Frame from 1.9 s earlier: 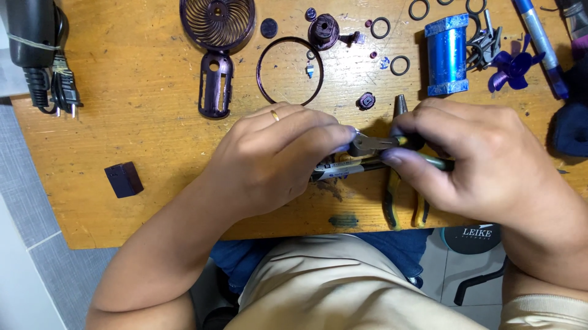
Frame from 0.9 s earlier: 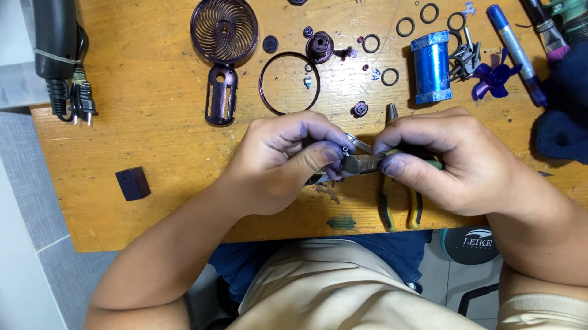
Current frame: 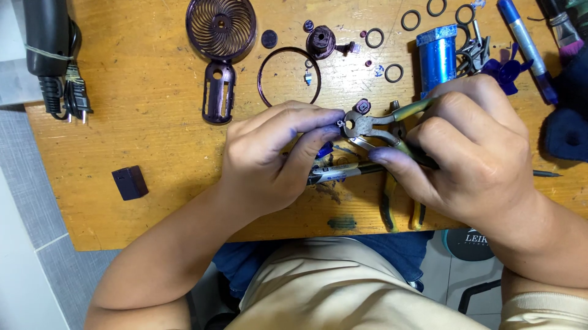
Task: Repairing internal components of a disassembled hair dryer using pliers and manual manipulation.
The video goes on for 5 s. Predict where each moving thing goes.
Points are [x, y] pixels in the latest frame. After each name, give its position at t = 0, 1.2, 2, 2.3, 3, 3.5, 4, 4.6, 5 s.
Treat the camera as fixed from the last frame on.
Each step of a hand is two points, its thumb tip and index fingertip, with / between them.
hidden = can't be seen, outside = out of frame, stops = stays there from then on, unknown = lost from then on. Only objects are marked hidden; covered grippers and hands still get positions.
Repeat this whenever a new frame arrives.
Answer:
tiny purple and white commutator piece: [340, 124] [346, 123] [347, 129] [344, 131] [343, 131] [343, 131] [342, 129] [327, 104] [341, 118]
left hand: [330, 127]/[338, 115] [339, 139]/[338, 113] [337, 138]/[344, 128] [337, 138]/[340, 130] [332, 139]/[340, 120] [328, 139]/[335, 127] [327, 136]/[333, 124] [313, 114]/[314, 99] [331, 127]/[328, 116]
right hand: [375, 156]/[420, 139] [382, 133]/[445, 158] [386, 150]/[432, 157] [387, 151]/[424, 156] [384, 151]/[419, 154] [384, 150]/[419, 155] [382, 147]/[415, 154] [392, 141]/[420, 139] [382, 148]/[419, 138]

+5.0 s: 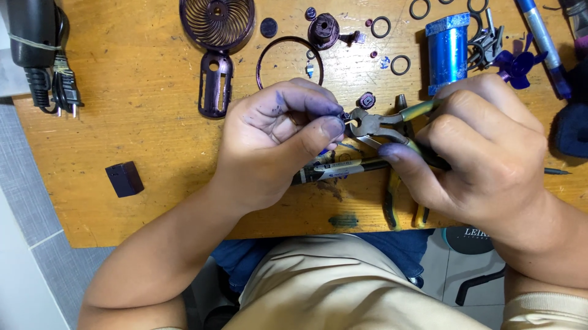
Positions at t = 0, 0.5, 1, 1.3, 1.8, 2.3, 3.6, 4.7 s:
end-cutting pliers with green-yellow handles: [399, 127] [398, 128] [399, 132] [399, 135] [395, 131] [390, 134] [389, 176] [400, 143]
tiny purple and white commutator piece: [345, 116] [346, 116] [348, 120] [348, 120] [346, 119] [344, 127] [347, 176] [346, 132]
left hand: [335, 126]/[332, 114] [335, 128]/[333, 116] [339, 129]/[336, 122] [339, 129]/[343, 120] [339, 123]/[343, 114] [337, 129]/[343, 120] [345, 187]/[358, 164] [343, 138]/[351, 121]
right hand: [388, 147]/[427, 137] [388, 147]/[434, 144] [385, 147]/[442, 154] [383, 139]/[446, 163] [384, 139]/[428, 153] [387, 143]/[435, 153] [393, 181]/[437, 188] [386, 149]/[448, 168]

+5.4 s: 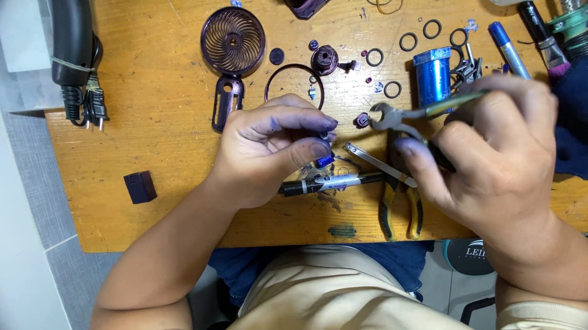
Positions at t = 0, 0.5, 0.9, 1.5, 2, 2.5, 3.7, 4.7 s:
end-cutting pliers with green-yellow handles: [419, 122] [461, 98] [453, 98] stops
tiny purple and white commutator piece: [326, 136] [327, 132] [332, 130] [367, 134] [383, 126] [391, 120] [375, 144] [381, 153]
small motor rotor with metal shaft: hidden hidden hidden hidden hidden hidden [339, 130] [350, 153]
left hand: [325, 149]/[328, 125] [326, 144]/[334, 118] [334, 141]/[340, 121] [347, 148]/[366, 134] [329, 147]/[323, 124] [288, 156]/[285, 146] [337, 138]/[328, 111] [354, 168]/[350, 142]
right hand: [406, 134]/[443, 136] [451, 100]/[499, 147] [443, 113]/[475, 127] [367, 152]/[360, 125] [387, 130]/[384, 116] [395, 123]/[397, 111] [382, 149]/[379, 136] [385, 158]/[385, 143]

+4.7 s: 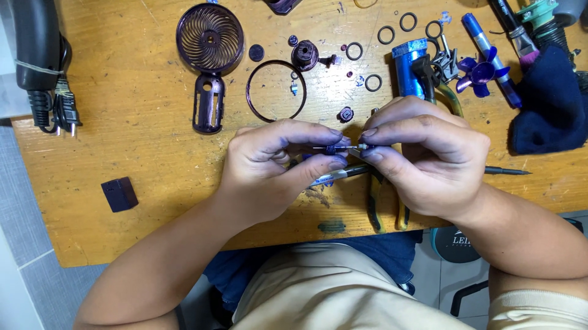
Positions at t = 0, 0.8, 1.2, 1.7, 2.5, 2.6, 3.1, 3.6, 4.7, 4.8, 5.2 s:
tiny purple and white commutator piece: [365, 147] [364, 152] [357, 160] [357, 155] [356, 147] [356, 146] [354, 148] [349, 145] [346, 144] [342, 139] [351, 147]
small motor rotor with metal shaft: [334, 148] [337, 157] [339, 163] [340, 156] [341, 146] [341, 146] [344, 148] [340, 145] [335, 145] [331, 141] [342, 149]
left hand: [339, 163]/[334, 138] [345, 168]/[335, 149] [345, 174]/[342, 157] [348, 176]/[339, 133] [324, 150]/[330, 145] [322, 150]/[329, 144] [328, 154]/[331, 148] [328, 151]/[329, 149] [326, 151]/[323, 154] [320, 147]/[318, 153] [328, 157]/[329, 157]
right hand: [369, 151]/[368, 136] [366, 156]/[367, 141] [356, 165]/[356, 152] [361, 161]/[363, 145] [359, 150]/[362, 136] [359, 148]/[363, 134] [356, 152]/[360, 134] [348, 144]/[354, 135] [361, 147]/[366, 115] [364, 137]/[367, 111] [352, 153]/[348, 137]

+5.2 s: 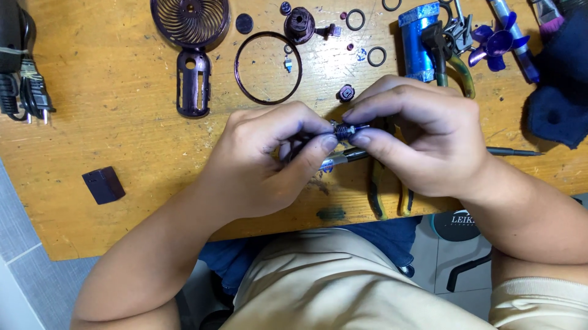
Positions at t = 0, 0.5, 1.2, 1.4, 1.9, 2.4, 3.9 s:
tiny purple and white commutator piece: [355, 129] [374, 109] hidden hidden hidden hidden hidden
small motor rotor with metal shaft: [344, 132] [364, 114] hidden hidden hidden hidden hidden
blue motor housing: hidden [307, 138] [317, 114] [321, 123] [321, 129] [318, 111] [316, 112]
left hand: [329, 141]/[330, 141] [316, 148]/[306, 129] [318, 127]/[332, 104] [320, 130]/[336, 115] [320, 136]/[331, 125] [310, 119]/[327, 103] [317, 116]/[332, 103]
right hand: [355, 136]/[350, 118] [376, 116]/[374, 96] [355, 123]/[333, 108] [350, 129]/[338, 114] [348, 137]/[329, 124] [367, 108]/[355, 91] [338, 157]/[332, 137]

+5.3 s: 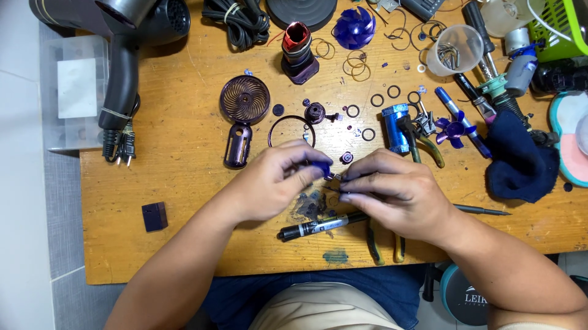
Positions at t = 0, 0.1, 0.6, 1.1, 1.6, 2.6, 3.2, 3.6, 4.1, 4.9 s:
small motor rotor with metal shaft: [338, 177] [340, 177] [357, 170] [350, 176] [354, 174] [349, 174] [349, 174] hidden hidden hidden
blue motor housing: [321, 169] [313, 153] [323, 154] [336, 170] [338, 175] [340, 175] [339, 174] [339, 172] [342, 176] [325, 152]
left hand: [321, 172]/[330, 163] [312, 158]/[324, 147] [319, 159]/[334, 144] [327, 172]/[345, 158] [328, 176]/[348, 163] [333, 181]/[348, 165] [335, 181]/[348, 164] [333, 180]/[345, 160] [338, 186]/[342, 162] [321, 163]/[324, 141]
right hand: [344, 199]/[341, 188] [341, 195]/[341, 186] [363, 175]/[358, 164] [360, 183]/[359, 176] [374, 175]/[371, 168] [352, 184]/[353, 176] [355, 179]/[356, 174] [360, 178]/[365, 167] [357, 174]/[357, 171] [342, 168]/[345, 142]

